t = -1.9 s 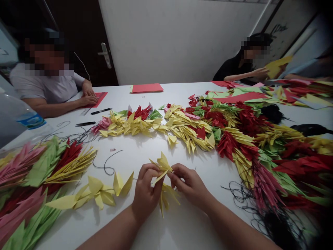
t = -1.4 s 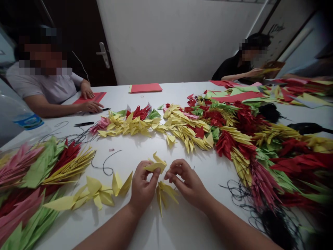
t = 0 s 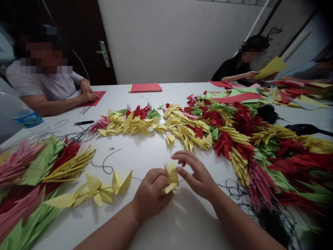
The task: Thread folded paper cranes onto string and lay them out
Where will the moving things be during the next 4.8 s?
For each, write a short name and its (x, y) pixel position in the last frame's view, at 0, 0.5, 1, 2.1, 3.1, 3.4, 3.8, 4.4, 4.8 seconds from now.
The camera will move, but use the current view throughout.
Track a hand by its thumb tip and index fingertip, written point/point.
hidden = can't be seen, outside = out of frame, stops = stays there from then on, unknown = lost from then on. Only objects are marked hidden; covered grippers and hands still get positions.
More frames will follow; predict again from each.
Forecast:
string of yellow paper cranes: (118, 186) (118, 186) (118, 189) (105, 189) stops
yellow paper crane: (171, 175) (174, 179) (174, 174) (189, 153) (183, 159) (183, 160) (181, 162) stops
left hand: (169, 185)/(171, 185) (168, 192)/(173, 192) (170, 188)/(172, 180) (168, 183)/(164, 167) (166, 170)/(164, 166) (169, 172)/(169, 171) stops
right hand: (179, 166)/(174, 159) (171, 171)/(171, 173) (174, 163)/(174, 167) (191, 146)/(191, 149) (182, 152)/(183, 153) (181, 154)/(182, 154) (181, 153)/(181, 155) (180, 155)/(180, 157) (179, 155)/(179, 157)

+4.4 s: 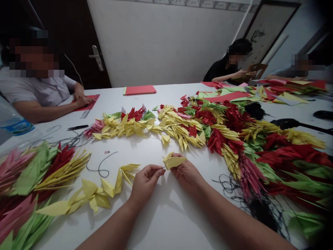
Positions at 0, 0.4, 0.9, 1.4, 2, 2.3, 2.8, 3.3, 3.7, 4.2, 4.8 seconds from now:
yellow paper crane: (174, 162) (173, 162) (171, 162) (168, 164) (166, 164) (166, 163) (177, 158) (178, 157) (180, 154) (169, 165) (165, 168)
thin metal needle: hidden hidden hidden hidden hidden hidden (164, 165) (167, 165) (170, 161) hidden hidden
left hand: (164, 170)/(163, 170) (165, 169)/(163, 170) (165, 171)/(160, 164) (163, 170)/(156, 167) (160, 168)/(159, 171) (156, 165)/(155, 167) (156, 169)/(157, 171) (157, 180)/(163, 179) (157, 183)/(165, 176) (168, 180)/(157, 160) (166, 176)/(162, 163)
right hand: (174, 154)/(174, 156) (173, 154)/(173, 157) (172, 157)/(173, 157) (171, 156)/(171, 159) (171, 156)/(170, 160) (171, 155)/(170, 160) (180, 149)/(179, 153) (181, 148)/(181, 152) (183, 146)/(183, 150) (174, 154)/(173, 160) (170, 158)/(171, 165)

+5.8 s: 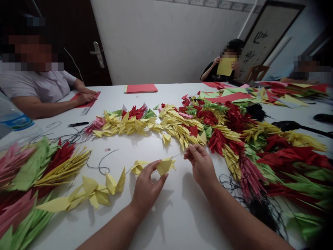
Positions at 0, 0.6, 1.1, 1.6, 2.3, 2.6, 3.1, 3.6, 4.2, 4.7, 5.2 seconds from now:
string of yellow paper cranes: (100, 190) (99, 190) (100, 190) (102, 188) (110, 187) (110, 187) stops
yellow paper crane: (165, 167) (165, 167) (166, 169) (169, 170) (171, 169) (172, 168) (172, 168) (172, 168) (172, 168) (172, 168) (178, 165)
thin metal needle: (178, 155) hidden hidden (172, 151) stops
left hand: (165, 173)/(160, 162) (164, 174)/(161, 162) (165, 175)/(162, 163) (165, 177)/(164, 164) (164, 179)/(167, 163) (167, 182)/(168, 163) (169, 185)/(169, 164) (169, 187)/(169, 164) (169, 187)/(170, 165) (183, 219)/(192, 216) unknown
right hand: (190, 145)/(190, 150) (201, 138)/(202, 143) (183, 146)/(184, 146) (174, 154)/(173, 172) (176, 154)/(184, 164) (175, 155)/(185, 164) (177, 154)/(187, 163) (178, 154)/(187, 163) (177, 153)/(187, 162) (175, 155)/(182, 163) (179, 156)/(187, 163)

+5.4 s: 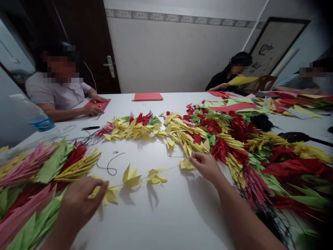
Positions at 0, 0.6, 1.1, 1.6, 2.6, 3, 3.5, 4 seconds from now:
string of yellow paper cranes: (125, 183) (131, 182) (132, 182) (135, 173) (135, 174) stops
yellow paper crane: (187, 165) (192, 164) (191, 164) (194, 163) (193, 166) (194, 167) (193, 169) (194, 166)
left hand: (112, 185)/(109, 185) (89, 200)/(89, 182) (87, 177)/(85, 177) (93, 173)/(95, 167) (95, 173)/(90, 161) (98, 169)/(83, 160) (100, 173)/(93, 181) (99, 173)/(95, 179)
right hand: (189, 157)/(196, 164) (193, 155)/(202, 163) (192, 155)/(199, 164) (195, 154)/(201, 163) (193, 158)/(198, 166) (194, 158)/(200, 165) (190, 160)/(199, 167) (193, 165)/(197, 168)

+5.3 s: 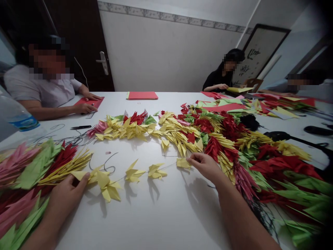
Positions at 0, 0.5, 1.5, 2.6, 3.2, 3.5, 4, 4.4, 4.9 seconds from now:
string of yellow paper cranes: (132, 175) (132, 176) (132, 176) (132, 177) (114, 184) (135, 173) (135, 173) (127, 177) (134, 175)
yellow paper crane: (183, 162) (187, 170) stops
left hand: (89, 173)/(82, 184) (87, 172)/(79, 174) (110, 186)/(120, 178) (93, 180)/(88, 175) (92, 181)/(93, 175) (93, 180)/(94, 175) (92, 179)/(92, 172) (93, 179)/(92, 171) (94, 178)/(93, 169)
right hand: (186, 158)/(194, 165) (191, 152)/(194, 160) (190, 152)/(196, 161) (195, 148)/(196, 149) (97, 178)/(107, 165) (95, 178)/(103, 168) (92, 176)/(99, 169) (108, 159)/(116, 148) (197, 161)/(196, 160)

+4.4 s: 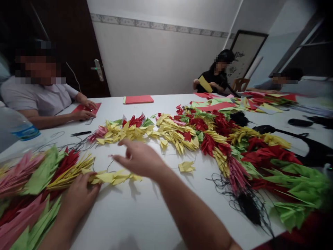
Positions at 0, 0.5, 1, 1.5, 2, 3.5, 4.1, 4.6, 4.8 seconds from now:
string of yellow paper cranes: (131, 177) (138, 175) (138, 174) (138, 174) (139, 174) (137, 171) (136, 173) (138, 173) (139, 172)
yellow paper crane: (186, 167) (186, 167) (187, 167) (187, 165) (187, 162) (184, 159) (187, 167) (165, 188) (159, 211)
left hand: (99, 181)/(97, 174) (100, 179)/(98, 171) (101, 179)/(99, 171) (103, 179)/(100, 172) (97, 178)/(98, 168) (99, 176)/(91, 172) (96, 175)/(96, 170) (121, 154)/(122, 151) (119, 151)/(118, 149)
right hand: (115, 158)/(120, 148) (195, 156)/(194, 156) (194, 164)/(195, 166) (194, 159)/(199, 164) (192, 157)/(196, 161) (190, 154)/(191, 158) (195, 167)/(199, 169) (179, 211)/(176, 208) (179, 230)/(175, 228)

